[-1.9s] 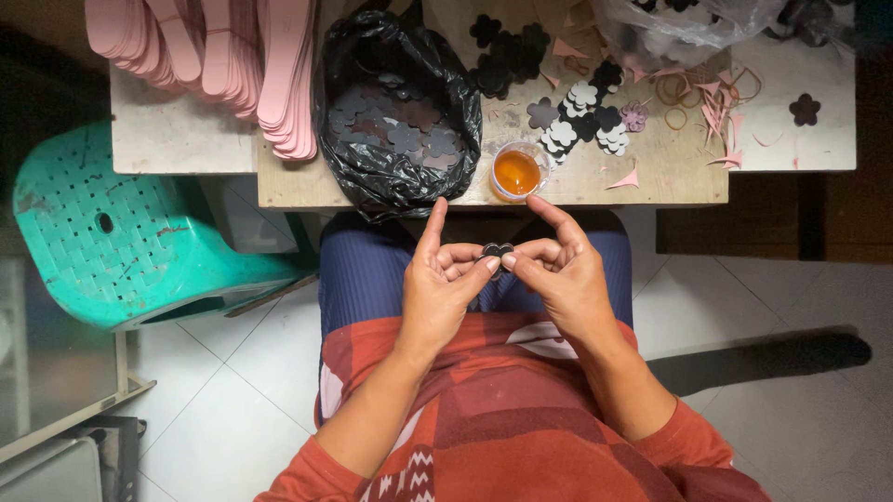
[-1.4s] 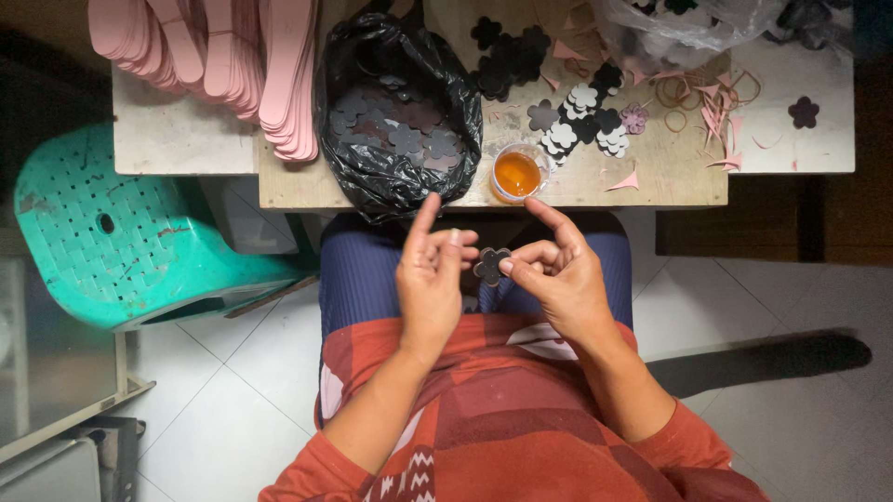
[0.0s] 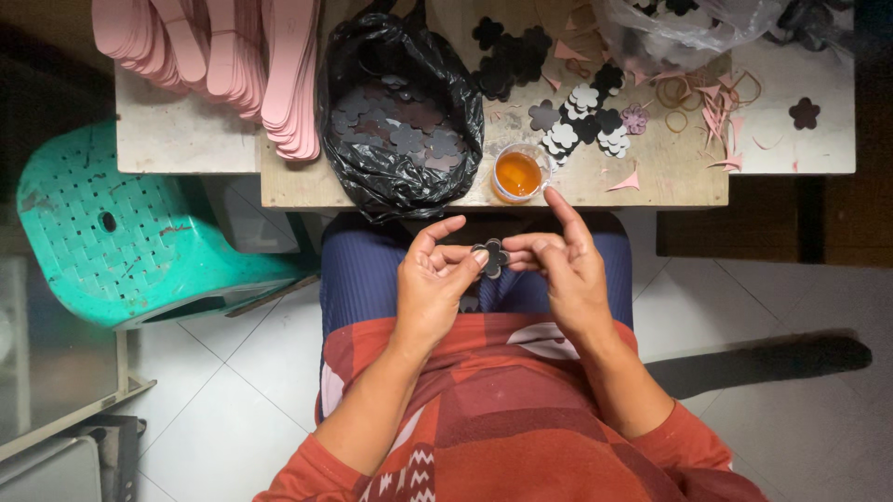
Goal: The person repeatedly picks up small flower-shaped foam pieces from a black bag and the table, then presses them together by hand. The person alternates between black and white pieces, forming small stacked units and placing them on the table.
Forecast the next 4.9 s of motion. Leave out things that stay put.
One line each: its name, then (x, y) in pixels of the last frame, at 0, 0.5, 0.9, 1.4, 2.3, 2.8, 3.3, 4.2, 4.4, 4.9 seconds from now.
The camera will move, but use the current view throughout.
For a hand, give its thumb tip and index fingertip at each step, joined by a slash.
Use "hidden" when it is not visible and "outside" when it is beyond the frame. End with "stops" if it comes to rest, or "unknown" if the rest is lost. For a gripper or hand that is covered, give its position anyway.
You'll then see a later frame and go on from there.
black layered foam flower: (491, 258) (494, 255) (494, 254) (498, 250) (500, 249) (498, 247) (494, 240) hidden hidden hidden
left hand: (480, 256)/(462, 221) (485, 254)/(467, 221) (484, 252)/(465, 220) (444, 231)/(435, 204) (489, 246)/(471, 211) (493, 248)/(465, 210) (492, 244)/(464, 203) (463, 211)/(469, 209) (475, 215)/(479, 211) (480, 224)/(483, 218)
right hand: (540, 241)/(551, 194) (508, 259)/(539, 192) (519, 262)/(537, 193) (510, 257)/(540, 195) (507, 261)/(536, 197) (510, 258)/(544, 190) (505, 248)/(535, 187) (562, 127)/(599, 56) (561, 136)/(597, 58) (566, 144)/(603, 71)

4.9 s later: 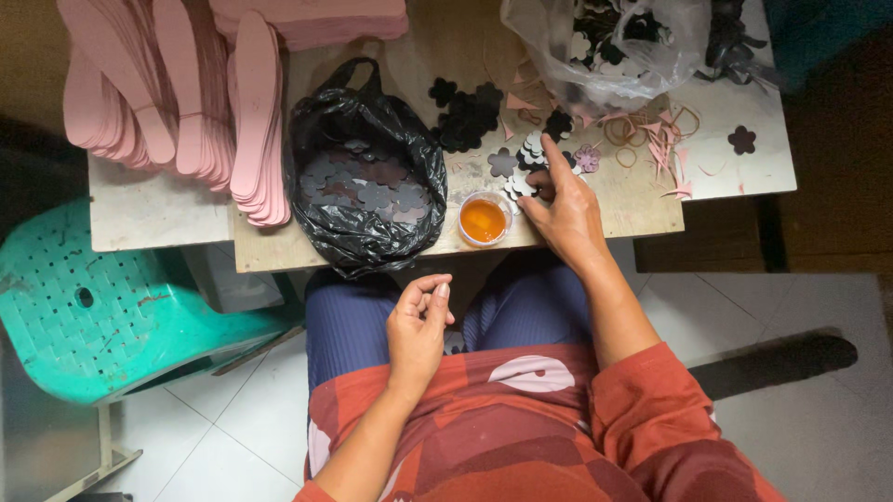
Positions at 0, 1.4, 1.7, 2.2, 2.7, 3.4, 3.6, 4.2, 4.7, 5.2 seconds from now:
black-and-white foam flower: hidden (445, 313) (447, 314) (445, 312) (449, 309) (464, 329) (464, 316) (472, 312) (457, 302) (454, 309)
dark brown foam flower: hidden hidden hidden hidden hidden hidden hidden hidden (382, 180) (378, 228)
left hand: (445, 288)/(449, 280) (439, 317)/(429, 290) (438, 318)/(430, 292) (437, 316)/(428, 291) (436, 314)/(427, 288) (456, 323)/(453, 285) (446, 304)/(447, 284) (393, 195)/(381, 169) (383, 191)/(370, 182) (387, 218)/(390, 201)
right hand: (522, 201)/(547, 134) (481, 323)/(461, 310) (476, 327)/(457, 315) (469, 332)/(448, 312) (490, 321)/(468, 303) (477, 327)/(485, 289) (485, 322)/(499, 281) (489, 319)/(503, 278) (476, 311)/(489, 269) (472, 317)/(484, 273)

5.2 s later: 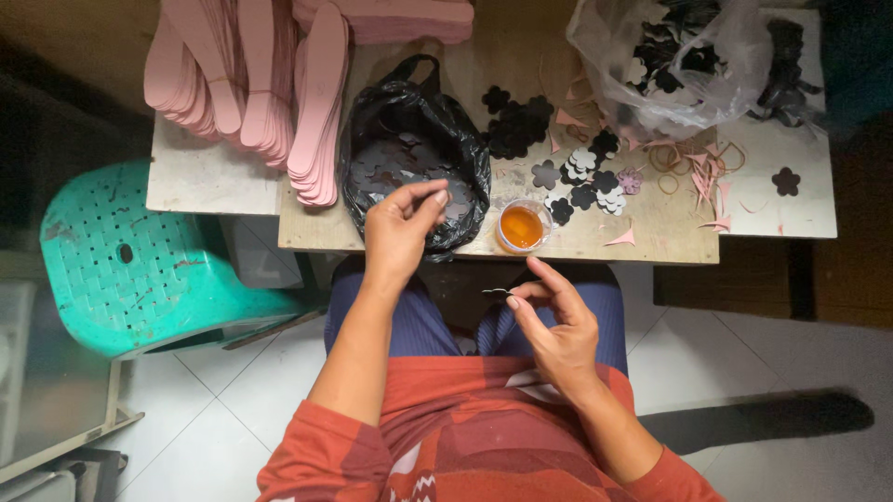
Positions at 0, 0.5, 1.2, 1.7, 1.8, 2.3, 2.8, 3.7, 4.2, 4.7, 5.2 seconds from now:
black-and-white foam flower: (497, 291) (502, 311) (503, 322) (504, 316) (503, 314) (501, 311) (499, 309) (508, 300) (509, 301) (510, 305) (512, 268)
dark brown foam flower: (431, 204) (476, 301) (498, 318) (503, 313) (501, 312) (501, 310) (499, 307) (508, 299) (509, 300) (510, 305) (512, 268)
left hand: (442, 195)/(446, 180) (464, 292)/(480, 274) (468, 297)/(499, 294) (473, 297)/(499, 288) (475, 297)/(501, 287) (477, 297)/(499, 285) (498, 309)/(495, 280) (507, 307)/(492, 270) (510, 308)/(493, 268) (517, 313)/(502, 270) (508, 271)/(489, 232)
right hand: (513, 302)/(532, 259) (521, 313)/(536, 266) (522, 320)/(535, 274) (523, 313)/(538, 271) (522, 313)/(538, 271) (519, 312)/(538, 268) (517, 313)/(537, 268) (525, 305)/(539, 264) (528, 304)/(540, 261) (525, 304)/(539, 259) (572, 209)/(605, 162)

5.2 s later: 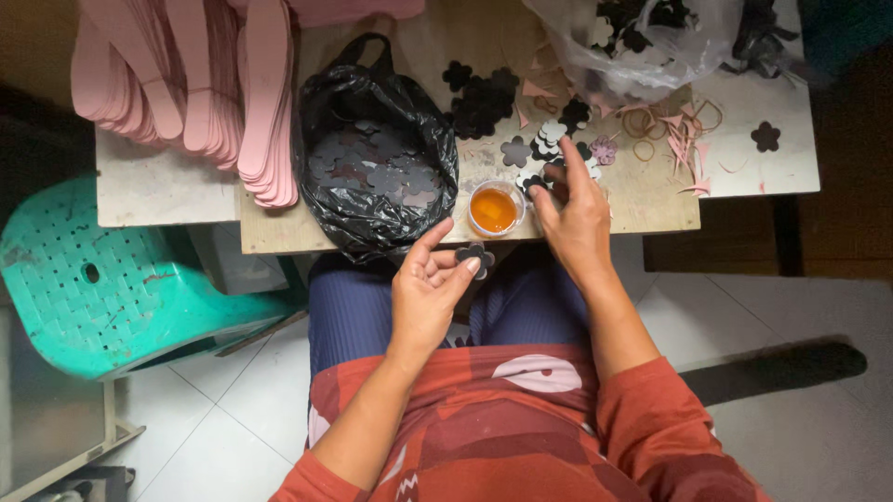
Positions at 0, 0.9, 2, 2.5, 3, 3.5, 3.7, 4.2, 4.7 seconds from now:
black-and-white foam flower: (476, 261) (500, 100) hidden hidden hidden hidden hidden hidden hidden
dark brown foam flower: (476, 261) (500, 100) hidden hidden hidden hidden hidden hidden hidden
black-and-white foam flower: (536, 185) (541, 192) (505, 267) (503, 274) (503, 282) (484, 272) (471, 266) stops
left hand: (471, 265)/(449, 224) (506, 97)/(478, 68) (501, 279)/(490, 240) (498, 293)/(495, 265) (496, 290)/(489, 256) (480, 280)/(468, 247) (466, 271)/(455, 239) (456, 261)/(445, 233) (457, 260)/(448, 231)
right hand: (537, 191)/(568, 138) (546, 190)/(577, 140) (526, 271)/(538, 227) (529, 286)/(553, 229) (562, 289)/(542, 263) (493, 255)/(511, 219) (478, 252)/(499, 219) (482, 251)/(511, 230) (510, 287)/(507, 274)

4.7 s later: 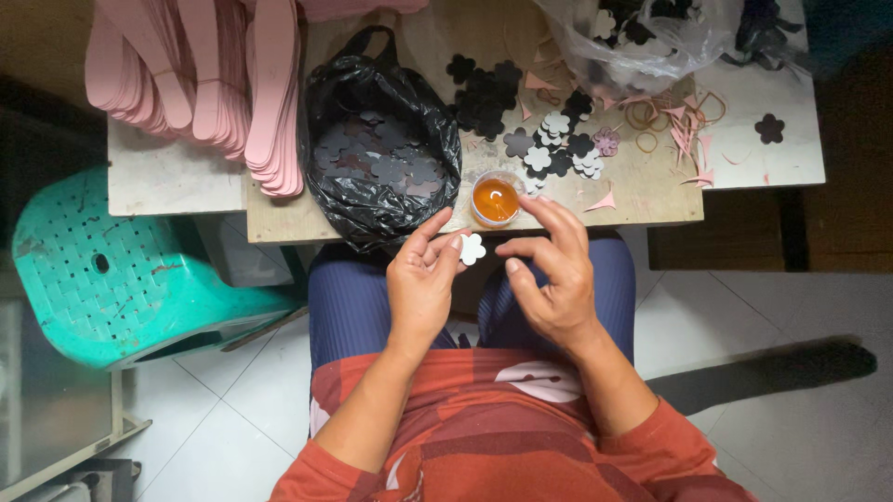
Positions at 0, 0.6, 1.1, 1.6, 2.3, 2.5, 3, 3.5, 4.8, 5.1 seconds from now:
black-and-white foam flower: (470, 248) (475, 259) (476, 261) (487, 271) (499, 261) (500, 258) (491, 259) (476, 291) (489, 307) (490, 311)
dark brown foam flower: hidden hidden hidden hidden hidden hidden (379, 186) (442, 263) (486, 304) (489, 307)
left hand: (458, 240)/(449, 212) (460, 251)/(454, 218) (461, 250)/(453, 217) (473, 257)/(472, 225) (402, 131)/(392, 119) (387, 120)/(386, 114) (376, 172)/(370, 154) (427, 247)/(436, 227) (454, 271)/(477, 264) (458, 274)/(479, 268)
right hand: (509, 265)/(506, 250) (494, 284)/(480, 262) (525, 286)/(512, 261) (507, 272)/(520, 229) (517, 268)/(536, 222) (517, 267)/(535, 221) (506, 271)/(525, 222) (487, 298)/(501, 236) (506, 304)/(515, 238) (507, 308)/(513, 242)

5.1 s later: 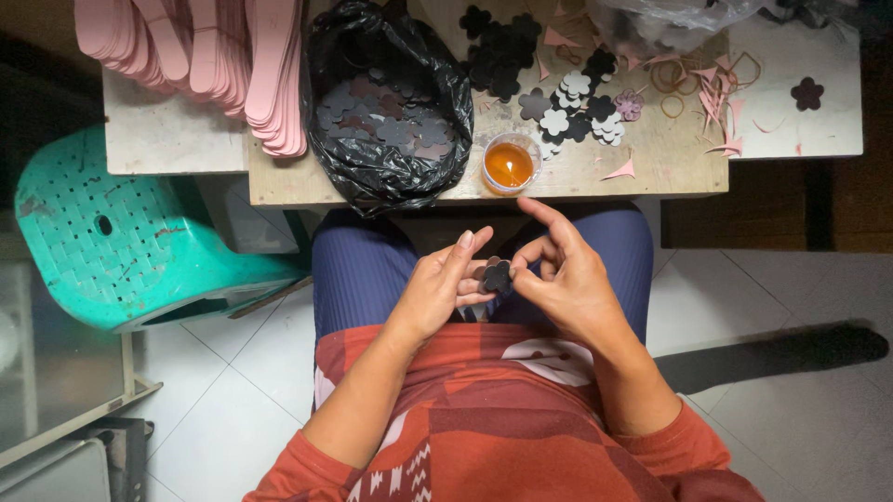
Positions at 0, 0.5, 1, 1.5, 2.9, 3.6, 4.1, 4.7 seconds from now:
black-and-white foam flower: (497, 278) (494, 278) (492, 269) (491, 255) (500, 247) (498, 248) (487, 242) (485, 127)
dark brown foam flower: (495, 273) (494, 273) (492, 267) (491, 254) (500, 246) (498, 247) (487, 242) (485, 127)
left hand: (463, 237)/(487, 233) (466, 238)/(488, 234) (492, 273)/(479, 230) (488, 257)/(464, 204) (490, 256)/(442, 200) (493, 256)/(459, 207) (483, 246)/(444, 199) (487, 132)/(439, 86)
right hand: (515, 274)/(524, 203) (513, 272)/(521, 200) (511, 274)/(520, 203) (508, 266)/(532, 199) (516, 247)/(540, 198) (515, 251)/(536, 200) (519, 242)/(532, 199) (545, 234)/(558, 193)

